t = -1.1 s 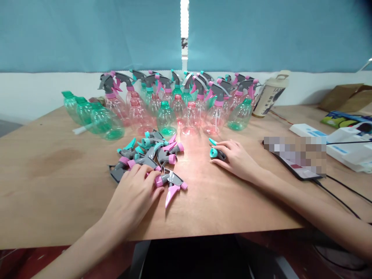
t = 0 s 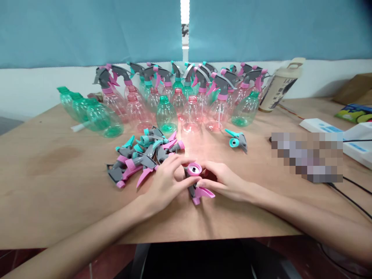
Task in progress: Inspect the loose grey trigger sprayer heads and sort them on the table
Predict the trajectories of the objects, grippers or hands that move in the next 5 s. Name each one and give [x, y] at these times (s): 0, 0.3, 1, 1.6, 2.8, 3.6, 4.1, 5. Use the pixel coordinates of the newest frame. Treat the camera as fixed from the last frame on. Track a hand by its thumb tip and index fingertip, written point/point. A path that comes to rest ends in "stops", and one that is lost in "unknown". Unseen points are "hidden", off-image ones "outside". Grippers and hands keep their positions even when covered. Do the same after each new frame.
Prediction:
grey sprayer head with pink trigger: [196, 182] [196, 176] [195, 163] [194, 160] [191, 158] [193, 159] [195, 162] [197, 161]
left hand: [197, 177]/[197, 164] [200, 175]/[199, 168] [198, 168]/[200, 160] [196, 172]/[199, 157] [193, 171]/[198, 160] [192, 174]/[203, 164] [195, 176]/[205, 167] [202, 178]/[210, 171]
right hand: [197, 185]/[192, 178] [198, 184]/[196, 175] [204, 196]/[203, 165] [201, 185]/[197, 162] [201, 183]/[198, 163] [202, 181]/[198, 169] [202, 184]/[199, 175] [200, 181]/[208, 191]

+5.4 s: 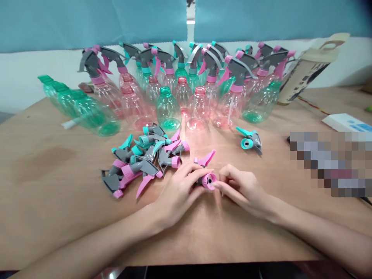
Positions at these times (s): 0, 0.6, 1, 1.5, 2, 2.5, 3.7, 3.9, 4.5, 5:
grey sprayer head with pink trigger: [206, 176] [207, 177] [207, 178] [208, 178] [207, 178] [209, 179] [207, 178] [207, 179] [206, 177] [211, 182]
left hand: [207, 185]/[214, 176] [203, 185]/[216, 173] [205, 186]/[216, 174] [205, 186]/[216, 175] [205, 184]/[218, 170] [207, 187]/[222, 178] [206, 185]/[214, 181] [205, 185]/[215, 180] [203, 183]/[213, 176] [207, 189]/[220, 180]
right hand: [216, 185]/[223, 188] [213, 194]/[210, 181] [212, 196]/[211, 188] [214, 193]/[211, 181] [214, 196]/[209, 179] [214, 196]/[208, 181] [241, 165]/[235, 168] [229, 166]/[227, 167] [224, 167]/[223, 167] [221, 183]/[217, 188]

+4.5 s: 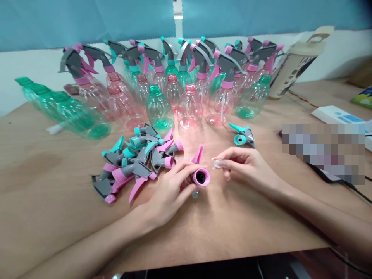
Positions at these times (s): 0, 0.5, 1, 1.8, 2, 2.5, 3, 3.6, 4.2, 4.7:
grey sprayer head with pink trigger: [199, 177] [204, 181] [206, 183] [205, 182] [205, 181] [206, 184] [205, 182] [203, 180] [245, 180] [271, 161]
left hand: [197, 183]/[206, 176] [201, 188]/[213, 179] [203, 190]/[213, 182] [203, 190]/[214, 174] [204, 190]/[216, 173] [209, 193]/[218, 177] [200, 187]/[216, 166] [200, 186]/[213, 174] [217, 203]/[216, 186] [166, 175]/[166, 161]
right hand: [217, 165]/[215, 165] [213, 183]/[210, 187] [218, 176]/[202, 173] [217, 188]/[213, 186] [217, 186]/[212, 186] [218, 192]/[212, 189] [214, 187]/[211, 183] [207, 181]/[203, 170] [241, 186]/[240, 175] [260, 176]/[263, 160]

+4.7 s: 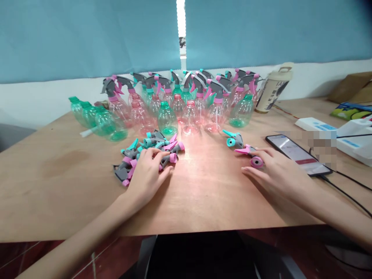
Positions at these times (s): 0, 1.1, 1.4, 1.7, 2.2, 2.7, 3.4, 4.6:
grey sprayer head with pink trigger: [253, 156] hidden hidden [225, 137] stops
grey sprayer head with pink trigger: [165, 160] [184, 166] [184, 167] [183, 168] [183, 167] [186, 169] stops
left hand: [170, 166]/[171, 155] [192, 171]/[188, 162] [194, 174]/[188, 166] [190, 174]/[187, 166] [187, 173]/[190, 163] [189, 174]/[191, 173] [189, 177]/[189, 176] [189, 173]/[188, 172]
right hand: [246, 168]/[250, 157] [192, 165]/[191, 169] [195, 166]/[193, 176] [196, 167]/[193, 178] [187, 163]/[183, 170] [187, 165]/[190, 172] [195, 167]/[187, 171] [194, 151]/[194, 160]

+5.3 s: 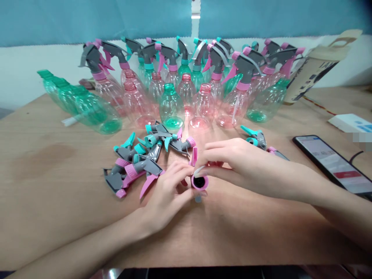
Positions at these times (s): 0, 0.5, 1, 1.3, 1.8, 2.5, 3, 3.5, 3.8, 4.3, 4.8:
left hand: [200, 186]/[202, 187] [202, 187]/[204, 185] [200, 186]/[204, 179] [202, 188]/[205, 186] [200, 188]/[203, 187] [203, 189]/[206, 182] [199, 187]/[205, 179] [205, 190]/[205, 185] [198, 186]/[204, 183] [201, 187]/[200, 191] [195, 183]/[198, 188]
right hand: [203, 173]/[202, 181] [201, 182]/[208, 181] [198, 180]/[210, 174] [209, 182]/[207, 183] [215, 181]/[209, 184] [209, 182]/[205, 176] [203, 180]/[194, 172] [212, 181]/[202, 183] [206, 181]/[195, 178] [212, 182]/[211, 184] [197, 180]/[195, 176]

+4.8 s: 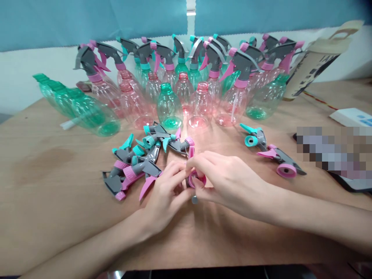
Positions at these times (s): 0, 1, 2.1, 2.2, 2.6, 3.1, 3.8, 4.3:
grey sprayer head with pink trigger: [195, 179] [197, 183] [354, 143] [338, 137] [301, 144] [295, 145] [282, 146] [282, 146]
grey sprayer head with pink trigger: [181, 146] [181, 146] [181, 146] [181, 146] [188, 142] [223, 157] [200, 182] [197, 177]
left hand: [195, 184]/[197, 189] [197, 186]/[203, 176] [236, 194]/[234, 179] [224, 177]/[222, 166] [195, 147]/[188, 139] [225, 162]/[224, 154] [210, 184]/[201, 176] [208, 184]/[207, 172]
right hand: [196, 181]/[194, 177] [213, 185]/[207, 186] [331, 153]/[320, 144] [319, 142]/[309, 138] [285, 153]/[278, 141] [289, 178]/[275, 155] [219, 197]/[226, 192] [222, 209]/[221, 192]

